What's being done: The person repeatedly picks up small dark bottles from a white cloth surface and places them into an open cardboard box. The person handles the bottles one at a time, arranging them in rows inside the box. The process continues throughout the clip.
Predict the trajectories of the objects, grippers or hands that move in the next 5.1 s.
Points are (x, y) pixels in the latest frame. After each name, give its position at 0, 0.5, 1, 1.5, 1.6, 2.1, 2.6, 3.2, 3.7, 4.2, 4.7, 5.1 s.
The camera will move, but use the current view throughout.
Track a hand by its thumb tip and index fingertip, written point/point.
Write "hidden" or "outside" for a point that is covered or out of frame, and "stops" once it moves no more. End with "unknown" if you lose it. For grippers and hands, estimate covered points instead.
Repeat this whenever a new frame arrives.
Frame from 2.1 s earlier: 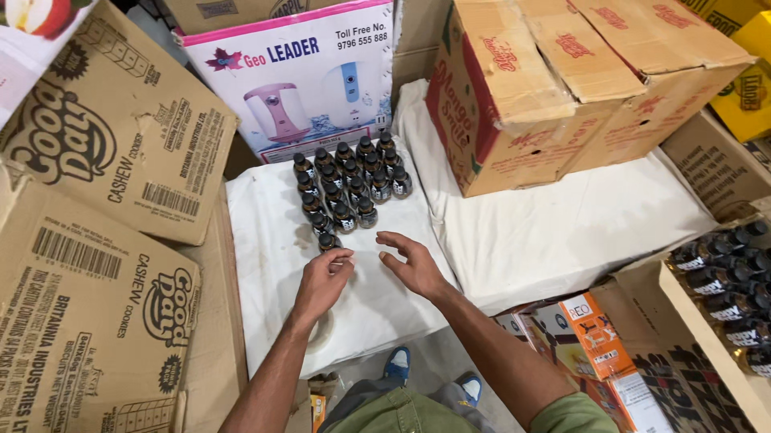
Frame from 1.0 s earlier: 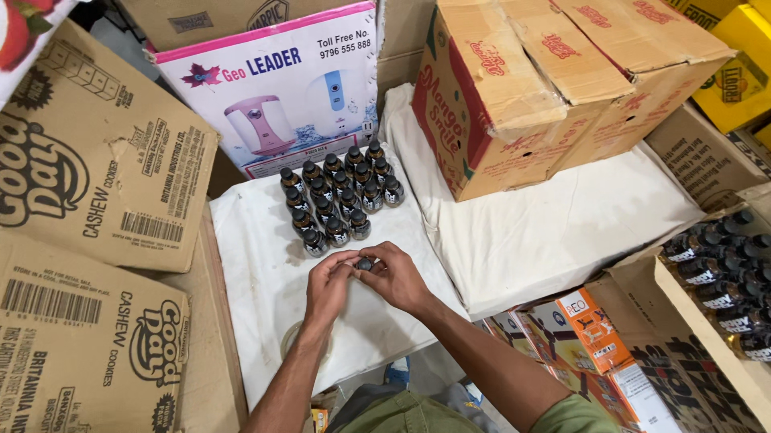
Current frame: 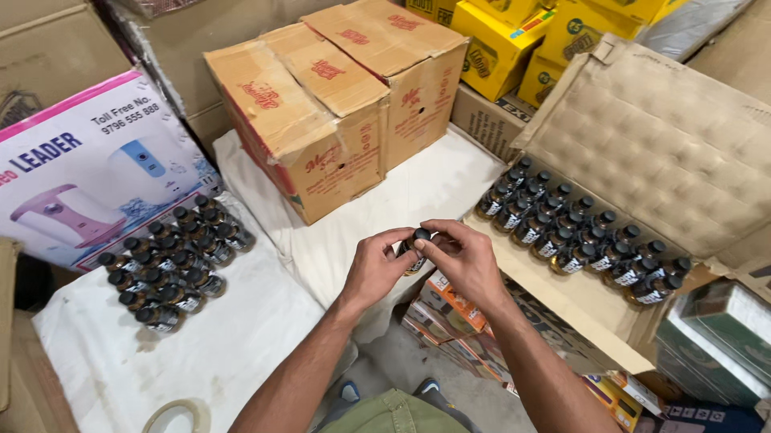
small dark bottle with black cap: (414, 250) (554, 250) (606, 273) (593, 273) stops
left hand: (418, 255)/(416, 234) (575, 248)/(568, 230) (614, 270)/(608, 260) (629, 257)/(611, 254) (629, 257)/(612, 257) (633, 259)/(616, 259) (616, 265)/(616, 248) (523, 263)/(523, 238) (366, 287)/(368, 262) (244, 333)/(240, 307) (187, 319)/(156, 288) (192, 303)/(166, 276)
right hand: (420, 246)/(423, 226) (576, 243)/(581, 219) (637, 268)/(637, 249) (623, 266)/(620, 250) (624, 266)/(622, 251) (620, 273)/(621, 255) (631, 266)/(635, 247) (559, 252)/(559, 224) (379, 275)/(372, 249) (249, 308)/(246, 285) (191, 294)/(192, 264) (191, 289)/(186, 267)

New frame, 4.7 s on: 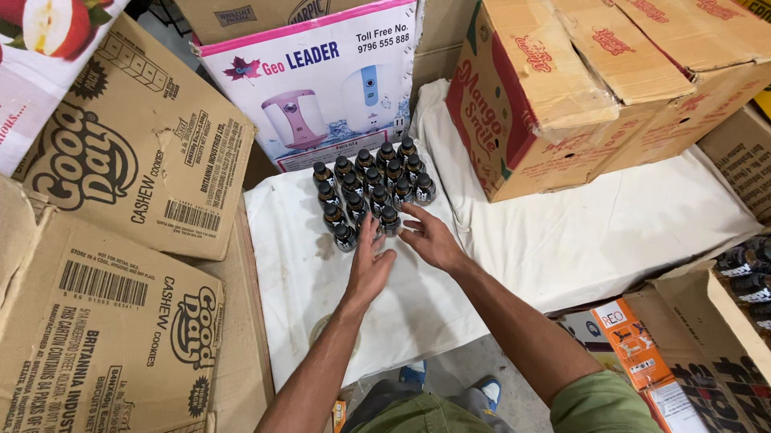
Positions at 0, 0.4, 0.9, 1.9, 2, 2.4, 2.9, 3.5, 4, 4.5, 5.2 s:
small dark bottle with black cap: (389, 220) (389, 220) (431, 243) (748, 349) outside outside outside outside outside outside outside
left hand: (392, 255)/(369, 214) (394, 241)/(374, 205) (423, 245)/(426, 232) outside outside outside outside outside outside outside outside
right hand: (400, 233)/(402, 204) (393, 227)/(389, 203) (430, 247)/(429, 228) outside outside outside outside outside outside outside outside

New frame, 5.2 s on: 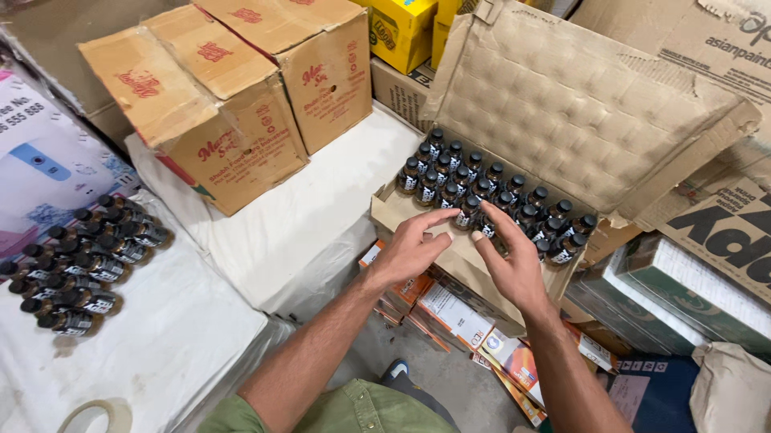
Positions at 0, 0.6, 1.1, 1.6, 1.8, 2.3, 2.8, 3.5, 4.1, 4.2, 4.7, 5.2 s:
small dark bottle with black cap: (96, 302) (96, 302) (96, 302) (96, 302) (98, 299) (127, 286) (160, 258) (335, 241) (534, 250) (552, 254) (573, 264) (570, 266)
left hand: (449, 234)/(459, 208) (225, 281)/(236, 249) (99, 323)/(108, 300) (51, 338)/(35, 311) (68, 327)/(48, 303) (93, 309)/(99, 288) (139, 274)/(138, 245) (330, 258)/(336, 220) (522, 262)/(526, 227) (541, 262)/(542, 234) (565, 278)/(562, 257) (560, 284)/(560, 260)
right hand: (476, 234)/(482, 201) (237, 270)/(244, 230) (109, 316)/(115, 283) (62, 310)/(49, 286) (68, 302)/(49, 281) (90, 296)/(82, 282) (122, 259)/(128, 237) (318, 240)/(332, 215) (541, 247)/(551, 222) (561, 252)/(572, 228) (578, 268)/(583, 248) (572, 269)/(578, 251)

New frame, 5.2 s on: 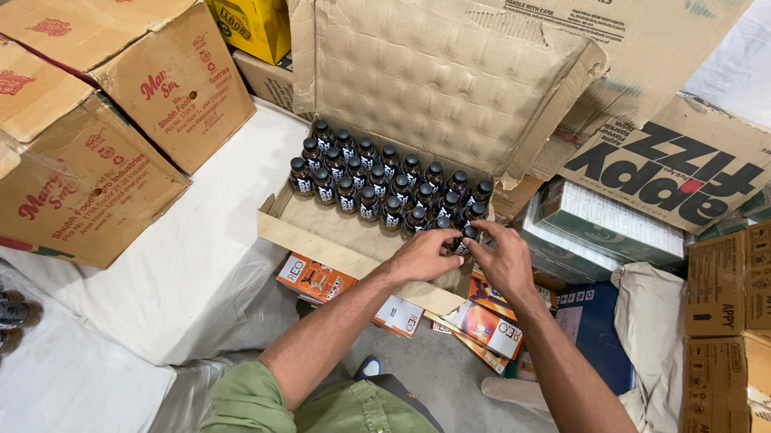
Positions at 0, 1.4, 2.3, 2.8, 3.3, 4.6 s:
small dark bottle with black cap: outside outside outside outside outside (229, 261)
left hand: (459, 261)/(459, 234) (192, 289)/(193, 246) outside outside outside (146, 289)/(178, 260)
right hand: (470, 242)/(473, 222) (259, 258)/(252, 216) outside outside outside (179, 275)/(188, 249)

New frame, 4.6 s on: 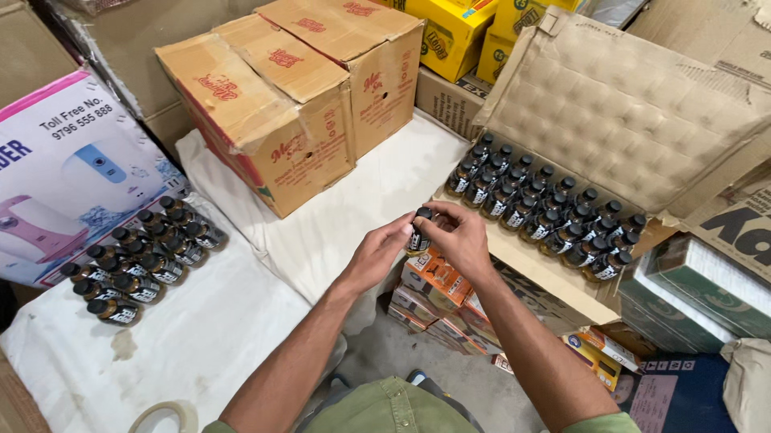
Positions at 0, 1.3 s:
small dark bottle with black cap: (419, 231) (453, 190)
left hand: (411, 227)/(417, 214) (466, 150)/(466, 164)
right hand: (419, 225)/(426, 207) (452, 187)/(451, 175)

